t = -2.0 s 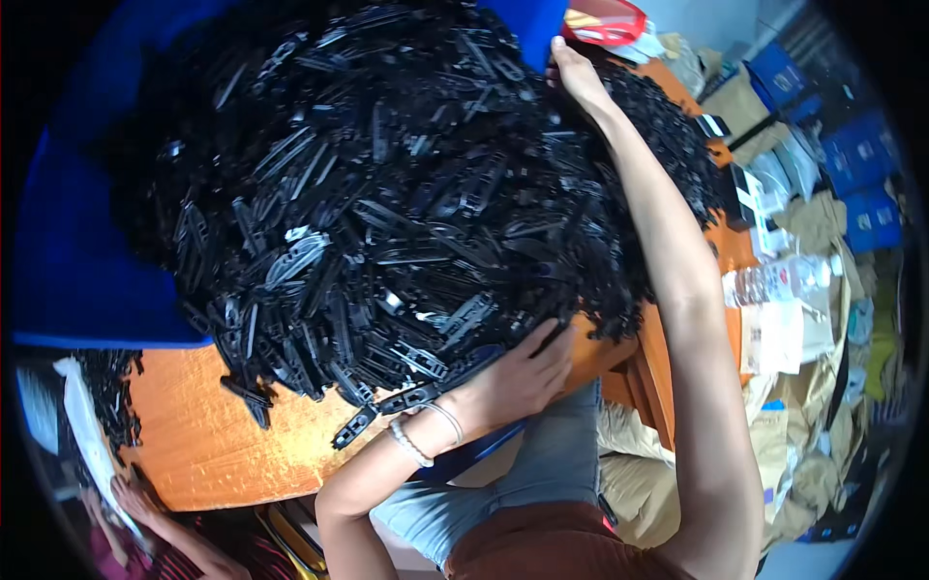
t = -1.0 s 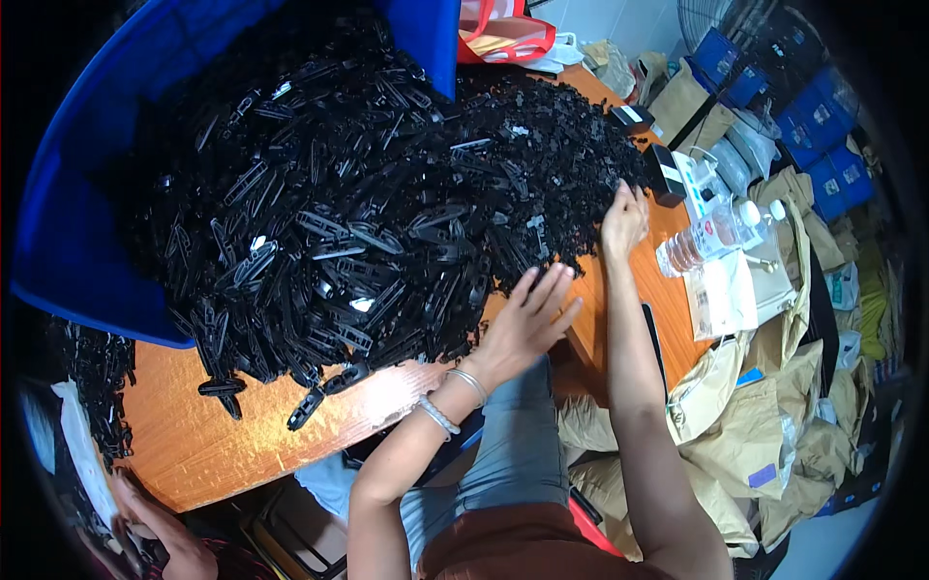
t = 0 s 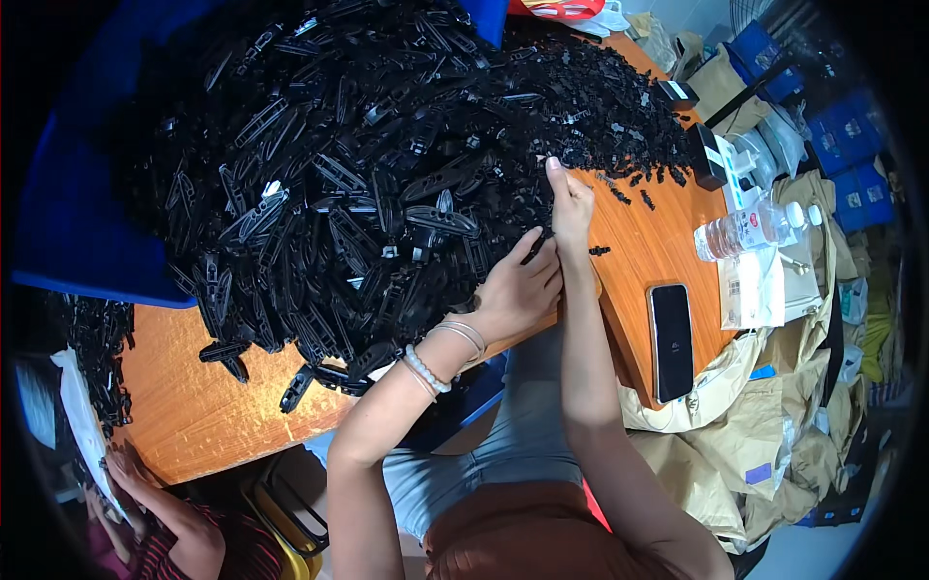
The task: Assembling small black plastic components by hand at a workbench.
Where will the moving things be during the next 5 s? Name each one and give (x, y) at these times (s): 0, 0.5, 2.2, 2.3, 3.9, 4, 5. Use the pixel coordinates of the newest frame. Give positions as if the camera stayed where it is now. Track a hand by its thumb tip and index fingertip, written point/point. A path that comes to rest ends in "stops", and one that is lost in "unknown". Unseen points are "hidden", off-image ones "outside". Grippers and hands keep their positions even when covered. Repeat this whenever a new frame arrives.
black oval plastic housing: hidden hidden (346, 367) (346, 369) (424, 443) (428, 441) hidden
left hand: (551, 298)/(558, 271) (551, 308)/(566, 283) (366, 372)/(352, 358) (365, 372)/(352, 360) (424, 448)/(417, 434) (424, 448)/(418, 435) (382, 373)/(368, 356)
right hand: (550, 162)/(537, 165) (608, 190)/(587, 175) (445, 383)/(438, 376) (445, 383)/(438, 376) (443, 440)/(433, 428) (444, 442)/(433, 427) (446, 356)/(444, 352)

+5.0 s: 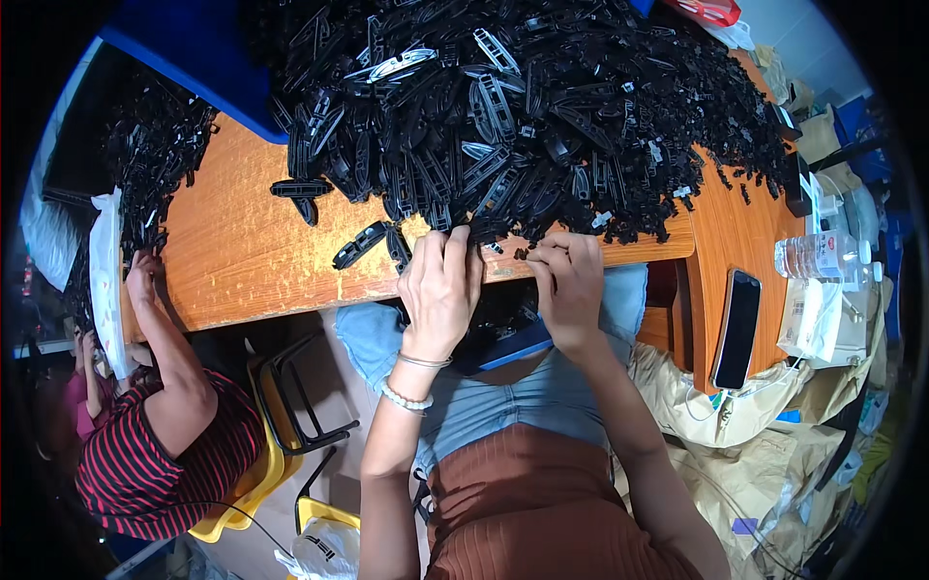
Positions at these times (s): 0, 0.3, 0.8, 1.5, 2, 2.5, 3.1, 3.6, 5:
black oval plastic housing: (476, 236) (450, 250) (506, 321) (505, 330) (499, 350) hidden hidden hidden hidden
black oval plastic housing: (399, 252) (399, 252) (399, 252) (399, 252) (399, 252) (400, 261) (491, 335) (481, 338) hidden
black oval plastic housing: (360, 245) (360, 245) (360, 245) (360, 245) (360, 245) (360, 245) (360, 245) (360, 245) (470, 324)
small black plastic insert: (524, 254) (568, 249) (519, 316) (522, 326) hidden hidden hidden hidden hidden
small black plastic insert: hidden hidden (563, 246) (563, 246) (563, 246) (562, 254) (499, 327) hidden hidden
left hand: (469, 254)/(464, 228) (454, 263)/(441, 234) (513, 337)/(512, 306) (514, 341)/(513, 317) (493, 349)/(495, 340) (404, 267)/(387, 275) (501, 346)/(496, 323) (479, 349)/(482, 328) (474, 340)/(469, 312)
right hand: (538, 258)/(540, 252) (582, 268)/(579, 258) (536, 312)/(537, 306) (536, 324)/(539, 316) (530, 347)/(525, 329) (576, 257)/(577, 252) (519, 327)/(520, 317) (512, 339)/(505, 314) (504, 317)/(499, 307)

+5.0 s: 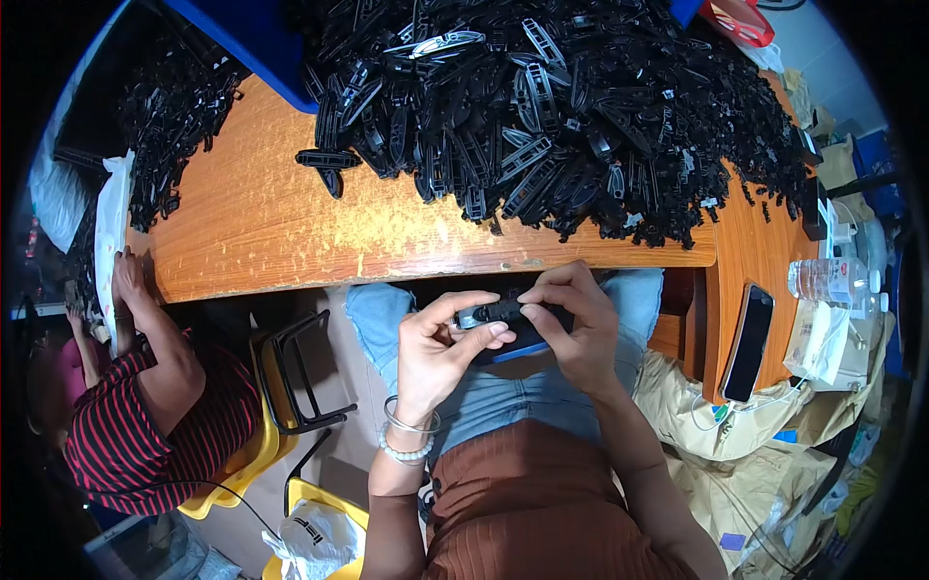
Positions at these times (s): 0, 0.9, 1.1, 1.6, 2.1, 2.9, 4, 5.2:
black oval plastic housing: (473, 199) (459, 212) (467, 231) (494, 282) (495, 298) (509, 326) hidden hidden
black oval plastic housing: hidden hidden hidden (490, 209) (490, 209) (490, 209) (535, 286) (532, 313)
small black plastic insert: hidden (496, 233) (505, 250) (506, 268) (508, 290) hidden hidden hidden
left hand: (497, 329)/(494, 300) (472, 207)/(449, 216) (462, 249)/(444, 256) (491, 299)/(468, 234) (498, 317)/(492, 284) (508, 327)/(516, 311) (513, 289)/(515, 275) (543, 329)/(537, 288)
right hand: (529, 308)/(526, 297) (495, 241)/(505, 229) (507, 257)/(514, 246) (523, 295)/(516, 278) (528, 309)/(521, 301) (534, 327)/(532, 309) (576, 247)/(584, 234) (557, 300)/(557, 296)

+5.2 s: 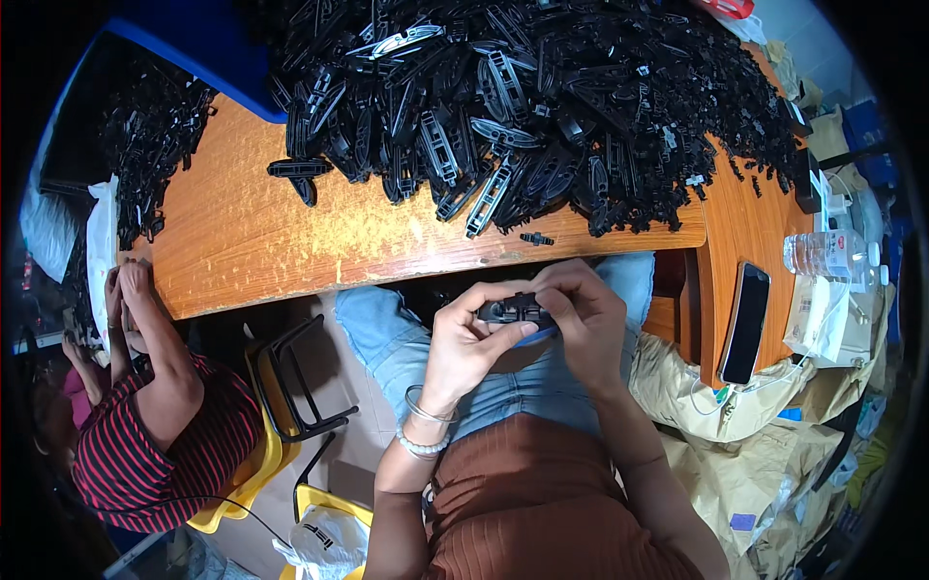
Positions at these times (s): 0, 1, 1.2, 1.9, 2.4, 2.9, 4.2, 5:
black oval plastic housing: (489, 199) (496, 185) (486, 198) (529, 304) (513, 302) hidden hidden hidden
black oval plastic housing: hidden hidden hidden hidden (516, 191) (516, 196) (516, 301) hidden
left hand: (527, 323)/(518, 281) (487, 230)/(485, 200) (480, 226)/(468, 185) (517, 301)/(511, 261) (518, 316)/(515, 295) (496, 242)/(492, 221) (513, 315)/(504, 298) (612, 244)/(593, 216)
right hand: (539, 293)/(539, 289) (524, 252)/(520, 239) (539, 246)/(532, 231) (547, 288)/(540, 274) (544, 313)/(540, 286) (531, 243)/(522, 227) (537, 315)/(535, 285) (624, 220)/(621, 206)

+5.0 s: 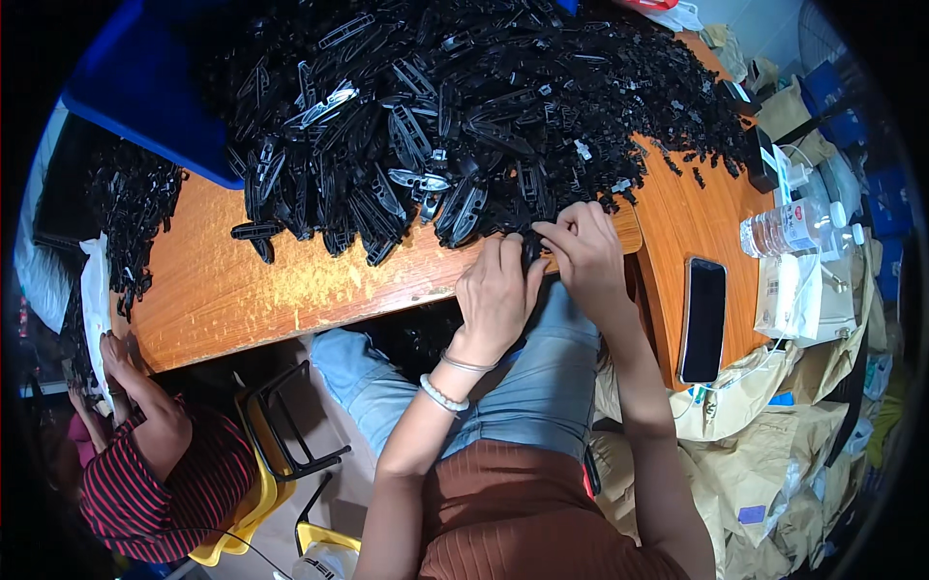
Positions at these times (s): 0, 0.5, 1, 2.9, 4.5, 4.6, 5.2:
black oval plastic housing: (527, 244) (515, 232) (494, 271) hidden hidden hidden hidden
black oval plastic housing: hidden hidden (438, 226) (434, 217) (478, 325) (478, 324) hidden
left hand: (541, 264)/(517, 241) (525, 258)/(501, 247) (491, 289)/(479, 281) (466, 238)/(446, 216) (478, 336)/(467, 322) (478, 336)/(467, 322) (479, 250)/(488, 218)
right hand: (551, 240)/(545, 226) (557, 234)/(555, 227) (533, 288)/(525, 275) (534, 263)/(519, 248) (492, 336)/(489, 306) (493, 335)/(489, 306) (541, 246)/(540, 235)

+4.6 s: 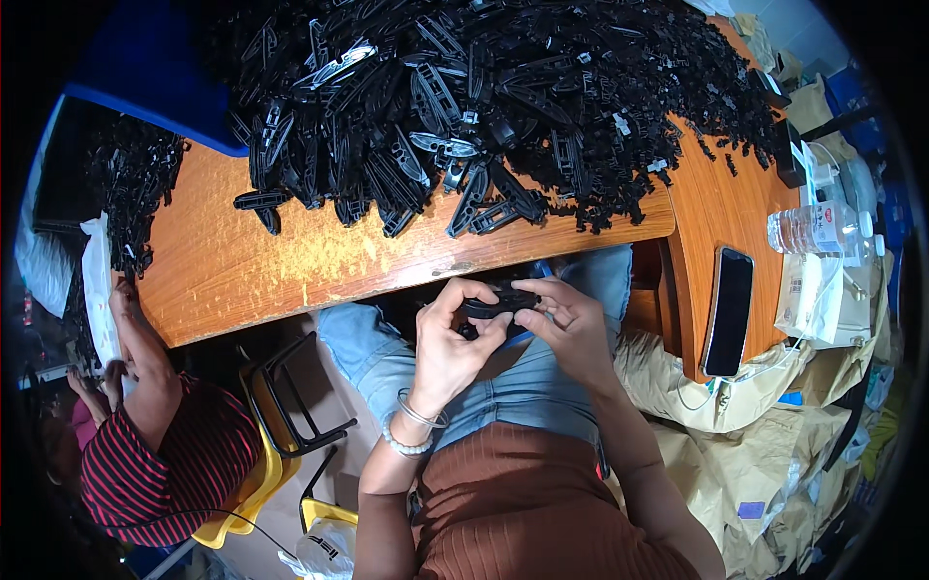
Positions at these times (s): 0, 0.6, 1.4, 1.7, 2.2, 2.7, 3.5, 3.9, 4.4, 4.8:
black oval plastic housing: (517, 193) (515, 191) (500, 302) (498, 306) (502, 306) hidden hidden hidden hidden hidden
black oval plastic housing: (501, 216) (501, 216) (501, 216) (501, 216) (501, 216) (515, 198) (489, 279) (488, 284) hidden hidden
black oval plastic housing: (467, 202) (467, 202) (467, 202) (467, 202) (467, 202) (467, 202) (467, 202) (467, 202) (466, 187) (466, 266)
small black plastic insert: hidden hidden (537, 210) (537, 210) (537, 210) (534, 217) (505, 274) hidden hidden hidden
small black plastic insert: hidden hidden hidden hidden hidden hidden (484, 205) (484, 205) (484, 208) (504, 244)
left hand: (501, 316)/(489, 301) (505, 225)/(517, 190) (511, 317)/(512, 285) (511, 322)/(511, 291) (503, 317)/(508, 300) (504, 224)/(503, 197) (498, 298)/(492, 264) (493, 296)/(487, 281) (466, 220)/(464, 180) (493, 280)/(469, 233)
right hand: (516, 317)/(513, 285) (570, 223)/(569, 212) (541, 296)/(538, 284) (534, 300)/(536, 293) (523, 320)/(521, 292) (546, 218)/(543, 207) (527, 281)/(530, 265) (519, 296)/(515, 263) (492, 213)/(493, 196) (521, 253)/(515, 237)

